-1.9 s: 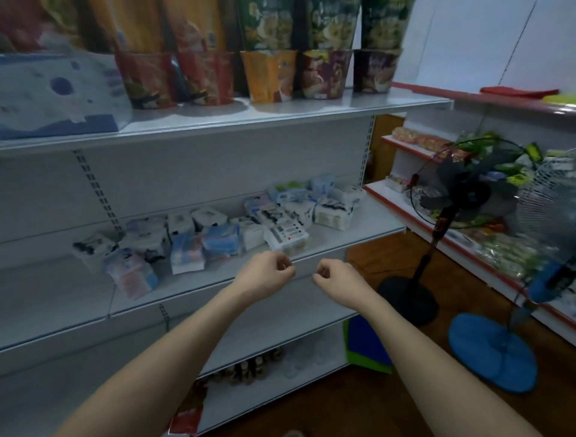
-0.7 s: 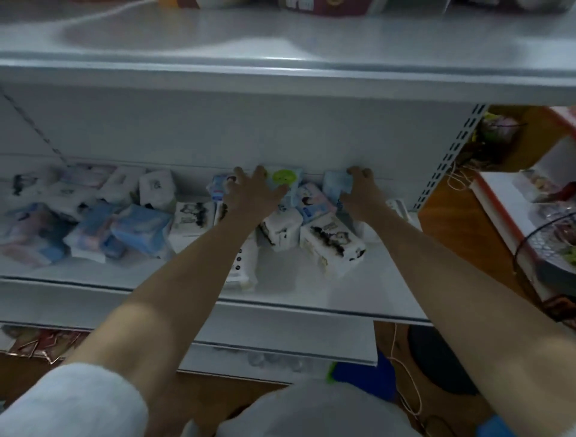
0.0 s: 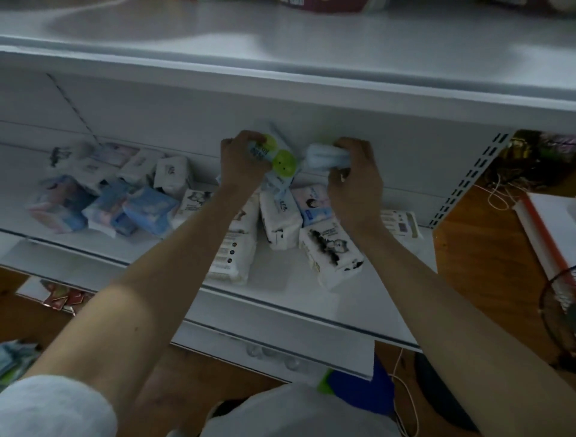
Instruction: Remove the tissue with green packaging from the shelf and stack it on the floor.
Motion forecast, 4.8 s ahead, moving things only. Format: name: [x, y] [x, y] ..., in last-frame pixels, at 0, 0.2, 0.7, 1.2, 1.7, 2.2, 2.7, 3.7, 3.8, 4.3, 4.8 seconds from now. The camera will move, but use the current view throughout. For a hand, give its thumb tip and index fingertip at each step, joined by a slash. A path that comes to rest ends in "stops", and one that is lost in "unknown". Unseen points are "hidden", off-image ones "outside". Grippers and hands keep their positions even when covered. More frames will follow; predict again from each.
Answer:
blue tissue pack with green circles: [275, 162] [231, 171] outside outside outside outside outside outside outside hidden hidden
blue tissue pack with green circles: [326, 158] [278, 170] [74, 235] outside outside outside outside outside outside outside outside
left hand: [268, 170]/[263, 145] [222, 171]/[215, 148] outside outside outside outside outside outside outside outside outside
right hand: [340, 171]/[336, 148] [299, 176]/[293, 171] [105, 242]/[122, 203] outside outside outside outside outside outside outside outside

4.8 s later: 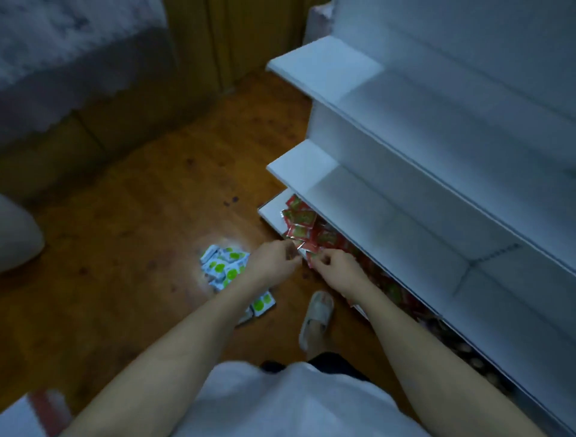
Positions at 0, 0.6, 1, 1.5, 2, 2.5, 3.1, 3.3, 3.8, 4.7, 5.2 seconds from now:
white tissue pack with black print: hidden outside outside outside outside outside outside outside outside outside [312, 362]
white tissue pack with black print: hidden hidden outside outside outside outside outside outside outside [410, 428] [339, 337]
left hand: [302, 255]/[297, 257] outside outside outside outside outside outside outside outside outside [317, 355]/[304, 367]
right hand: [312, 259]/[325, 270] outside outside outside outside outside outside outside outside outside/[409, 412] [341, 346]/[336, 326]

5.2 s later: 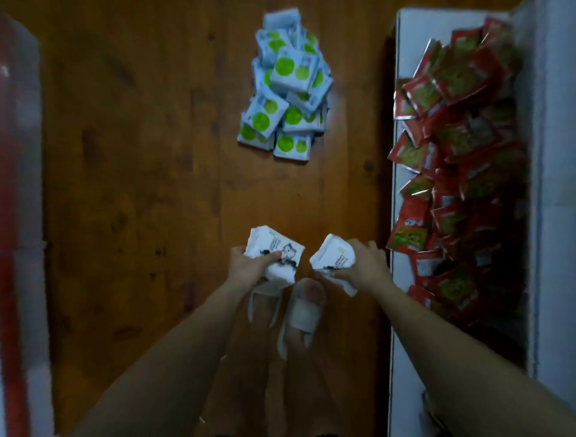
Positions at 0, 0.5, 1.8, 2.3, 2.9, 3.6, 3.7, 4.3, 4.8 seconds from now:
white tissue pack with black print: [275, 255] [290, 198] [287, 190] stops
white tissue pack with black print: [334, 261] [323, 201] [333, 196] stops
left hand: [284, 253]/[260, 252] [285, 196]/[281, 200] unknown
right hand: [326, 273]/[342, 247] [326, 207]/[332, 193] unknown

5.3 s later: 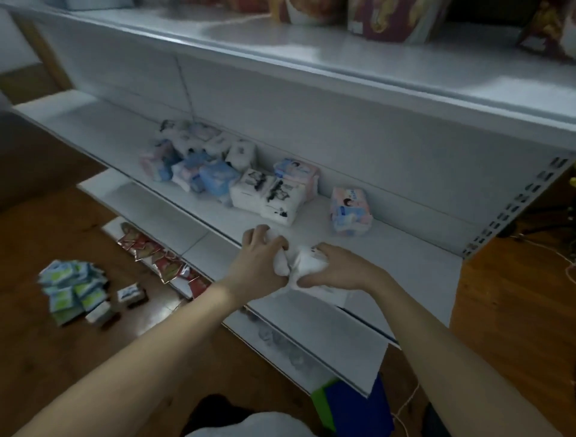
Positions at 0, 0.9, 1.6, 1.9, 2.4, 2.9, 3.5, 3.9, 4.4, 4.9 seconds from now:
white tissue pack with black print: [278, 258] outside [13, 324] [77, 330] [97, 336] [98, 329] stops
white tissue pack with black print: [315, 273] [5, 342] [62, 296] [106, 302] [118, 318] stops
left hand: [286, 276]/[286, 241] outside [7, 308]/outside [70, 314]/[59, 328] [97, 326]/[86, 336] [81, 319]/[80, 324] [4, 251]/[3, 257] outside outside/[13, 189] [88, 229]/[94, 228]
right hand: [296, 284]/[307, 264] outside [40, 288]/[52, 293] [85, 297]/[107, 302] [115, 313]/[123, 313] [104, 303]/[109, 307] [15, 247]/[15, 251] outside [15, 201]/[17, 216] [134, 258]/[137, 275]

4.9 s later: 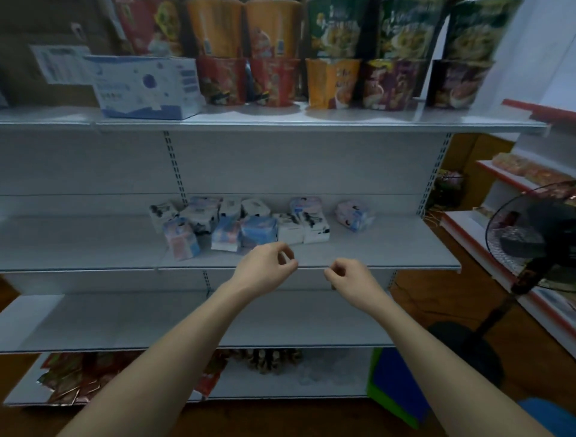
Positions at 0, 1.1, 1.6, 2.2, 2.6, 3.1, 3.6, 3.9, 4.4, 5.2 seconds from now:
white tissue pack with black print: [289, 229] [291, 230] [318, 236] [323, 238] [290, 281] outside outside outside outside outside
white tissue pack with black print: [314, 226] [315, 225] [341, 233] [339, 237] [309, 268] outside outside outside outside outside
left hand: [297, 258]/[293, 259] [299, 235]/[296, 212] [327, 227]/[302, 209] [340, 235]/[299, 222] [309, 275]/[255, 269] outside outside outside outside outside
right hand: [325, 269]/[331, 281] [308, 219]/[324, 221] [339, 229]/[341, 229] [333, 233]/[335, 232] [301, 271]/[298, 267] outside/[192, 433] outside outside/[115, 432] outside outside

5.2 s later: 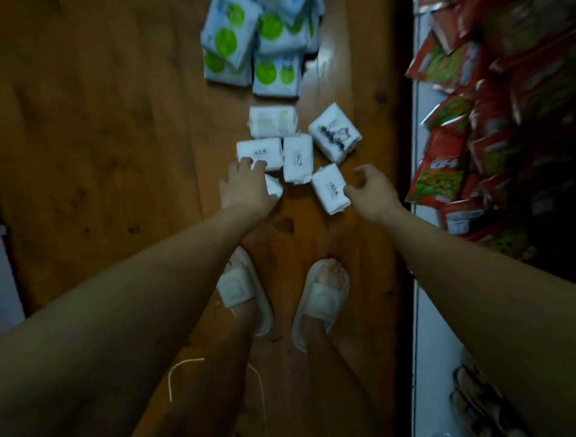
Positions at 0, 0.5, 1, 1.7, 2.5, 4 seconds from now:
white tissue pack with black print: [270, 187] [251, 207] [251, 207] hidden hidden hidden

